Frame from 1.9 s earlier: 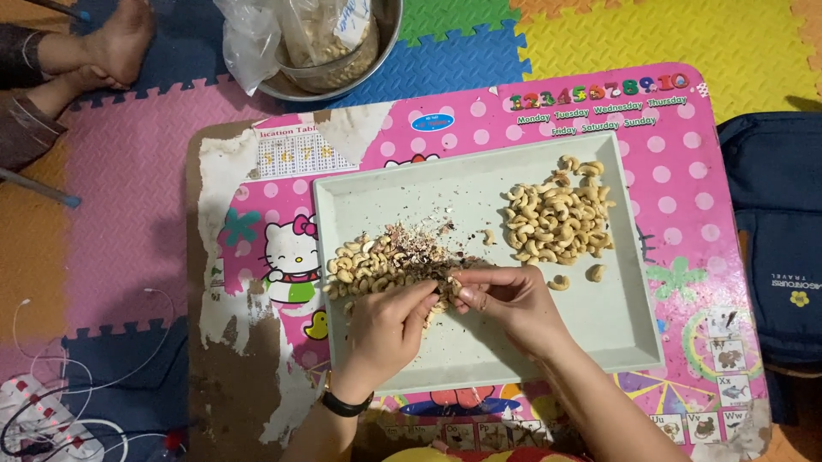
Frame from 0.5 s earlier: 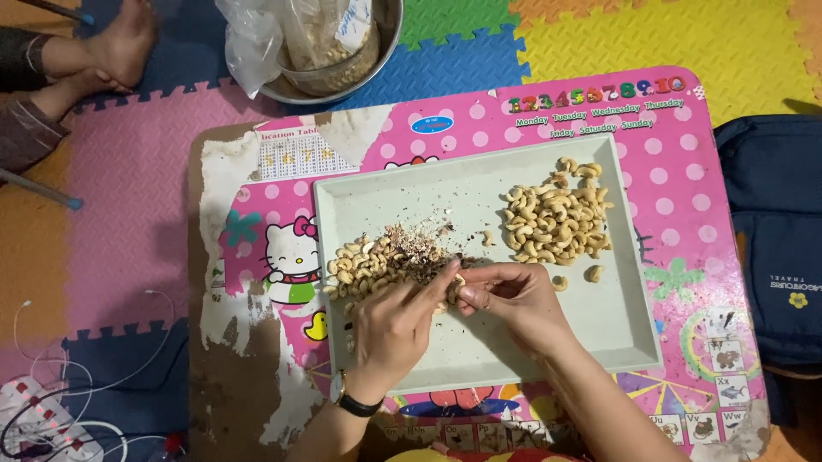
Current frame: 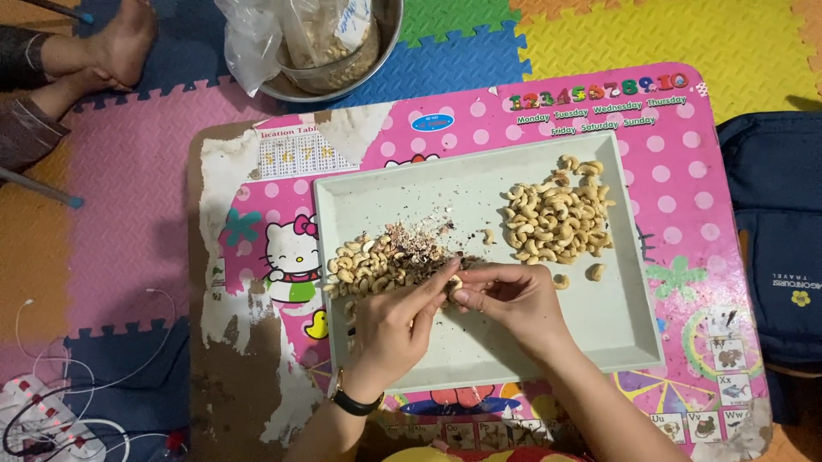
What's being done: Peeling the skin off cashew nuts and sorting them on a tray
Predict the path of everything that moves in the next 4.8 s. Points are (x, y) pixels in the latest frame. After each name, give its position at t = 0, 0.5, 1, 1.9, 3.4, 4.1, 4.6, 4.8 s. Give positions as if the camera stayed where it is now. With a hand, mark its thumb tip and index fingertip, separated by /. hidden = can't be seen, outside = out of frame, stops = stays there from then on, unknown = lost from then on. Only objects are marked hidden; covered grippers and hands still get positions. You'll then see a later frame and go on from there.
small black-handled peeling knife: (428, 294) (426, 293) (425, 293) hidden (406, 295) (345, 238) (417, 302) (417, 308)
cashew nut: (455, 285) (456, 278) (457, 283) (455, 279) (508, 238) hidden hidden hidden
left hand: (432, 292)/(455, 259) (441, 296)/(450, 262) (432, 289)/(451, 260) (428, 286)/(446, 265) (422, 285)/(414, 296) (349, 256)/(340, 246) (436, 296)/(433, 283) (443, 305)/(442, 283)
right hand: (461, 301)/(460, 280) (468, 287)/(456, 269) (470, 288)/(458, 273) (467, 288)/(454, 270) (513, 250)/(510, 239) (461, 281)/(454, 266) (452, 297)/(443, 279) (460, 288)/(450, 275)

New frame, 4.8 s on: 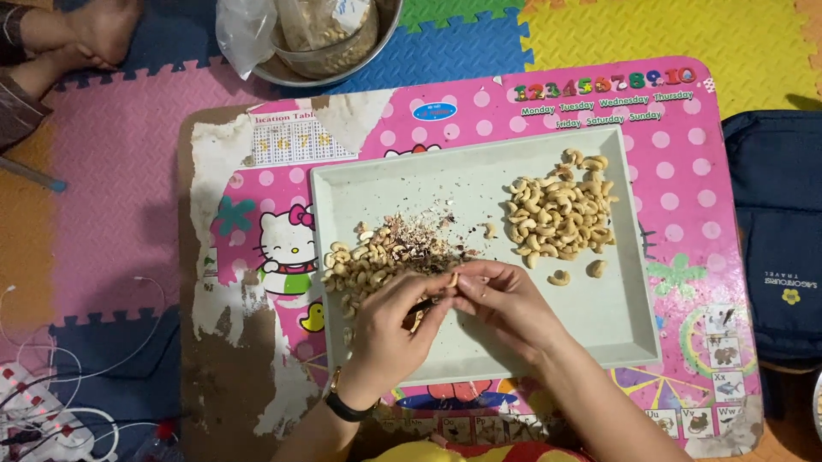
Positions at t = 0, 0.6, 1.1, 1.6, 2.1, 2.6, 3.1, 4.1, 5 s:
left hand: (448, 302)/(448, 279) (435, 299)/(460, 267) (429, 299)/(459, 272) (430, 296)/(459, 271) (427, 296)/(458, 269) (428, 300)/(454, 272) (433, 302)/(454, 267) (424, 293)/(436, 257) (418, 290)/(453, 261)

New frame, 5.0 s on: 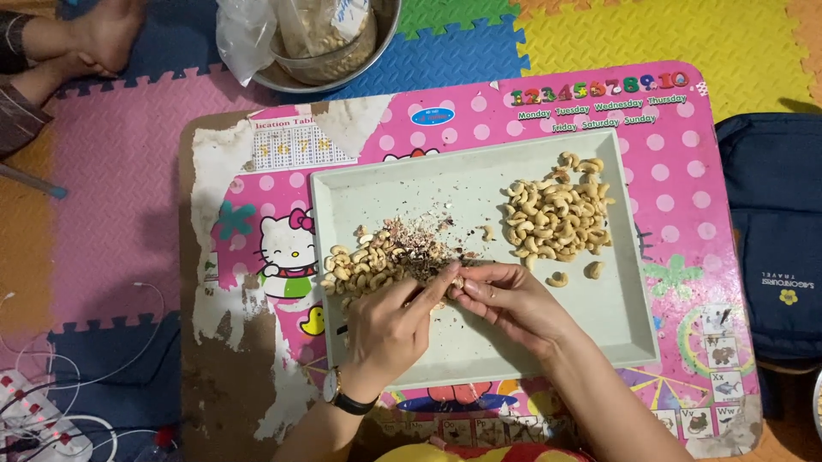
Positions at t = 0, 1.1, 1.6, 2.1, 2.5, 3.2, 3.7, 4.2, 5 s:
left hand: (419, 291)/(453, 262) (430, 298)/(456, 265) (432, 300)/(455, 266) (425, 293)/(457, 267) (436, 300)/(457, 264) (435, 300)/(456, 270) (431, 301)/(460, 277) (428, 296)/(455, 275) (435, 299)/(454, 264)

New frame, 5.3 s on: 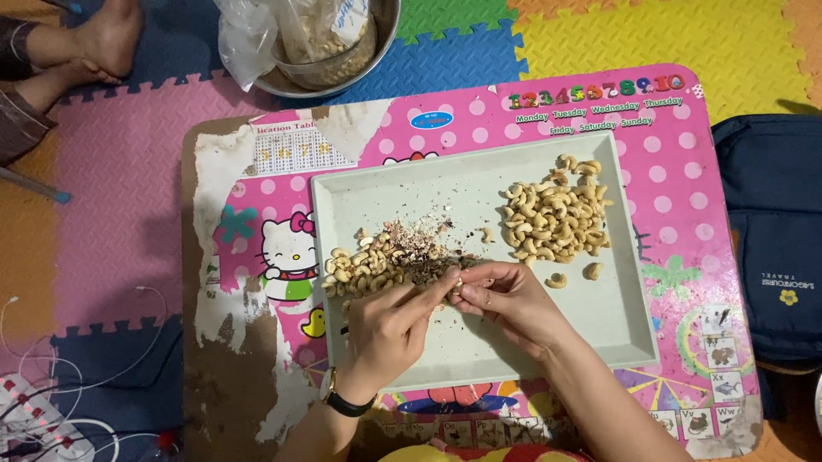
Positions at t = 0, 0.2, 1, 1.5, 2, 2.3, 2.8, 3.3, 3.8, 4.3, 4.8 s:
small black-handled peeling knife: (423, 290) (420, 290) (334, 261) (388, 290) hidden hidden hidden (425, 297) (426, 296) (428, 296) hidden
cashew nut: hidden hidden hidden (434, 291) (459, 287) stops
left hand: (425, 297)/(454, 272) (418, 295)/(450, 270) (344, 263)/(339, 256) (426, 289)/(419, 279) (431, 294)/(439, 258) (440, 305)/(458, 264) (439, 303)/(461, 263) (426, 293)/(461, 259) (444, 298)/(461, 261) (438, 294)/(459, 261) (434, 299)/(459, 264)
right hand: (465, 294)/(458, 281) (462, 300)/(457, 284) (535, 245)/(521, 233) (449, 302)/(442, 275) (472, 288)/(456, 273) (474, 287)/(459, 281) (474, 287)/(463, 277) stops

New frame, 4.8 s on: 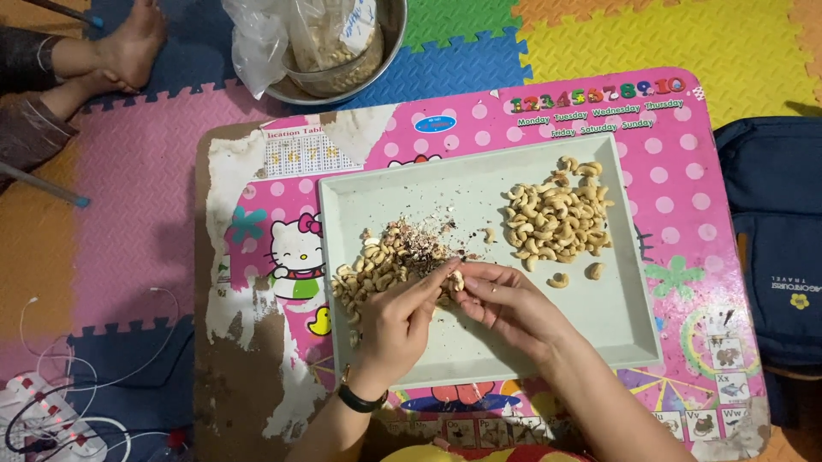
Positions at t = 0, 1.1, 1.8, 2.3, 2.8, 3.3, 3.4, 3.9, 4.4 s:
small black-handled peeling knife: hidden (418, 295) (418, 295) (391, 287) (365, 280) (340, 273) (326, 250) (357, 276) (412, 300)
left hand: (431, 295)/(454, 260) (418, 291)/(456, 259) (421, 295)/(456, 262) (429, 299)/(453, 264) (425, 288)/(438, 258) (356, 256)/(354, 266) (339, 252)/(333, 244) (384, 277)/(381, 269) (440, 296)/(442, 259)
right hand: (472, 285)/(457, 271) (472, 288)/(460, 276) (472, 290)/(461, 277) (474, 290)/(456, 278) (474, 287)/(454, 275) (544, 237)/(535, 217) (548, 238)/(535, 218) (475, 273)/(465, 266) (458, 300)/(448, 289)

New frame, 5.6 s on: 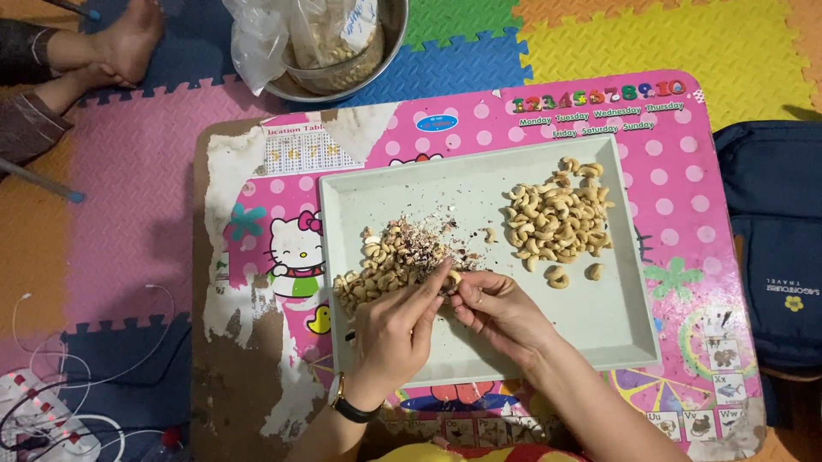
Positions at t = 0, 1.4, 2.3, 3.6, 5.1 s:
small black-handled peeling knife: (417, 299) (416, 300) hidden (383, 311) (426, 301)
cashew nut: hidden hidden hidden (425, 301) (460, 285)
left hand: (430, 299)/(448, 257) (425, 294)/(445, 261) (428, 300)/(441, 264) (418, 303)/(418, 293) (441, 302)/(455, 266)
right hand: (467, 288)/(458, 278) (463, 290)/(452, 283) (454, 303)/(452, 282) (443, 319)/(433, 289) (474, 288)/(458, 281)

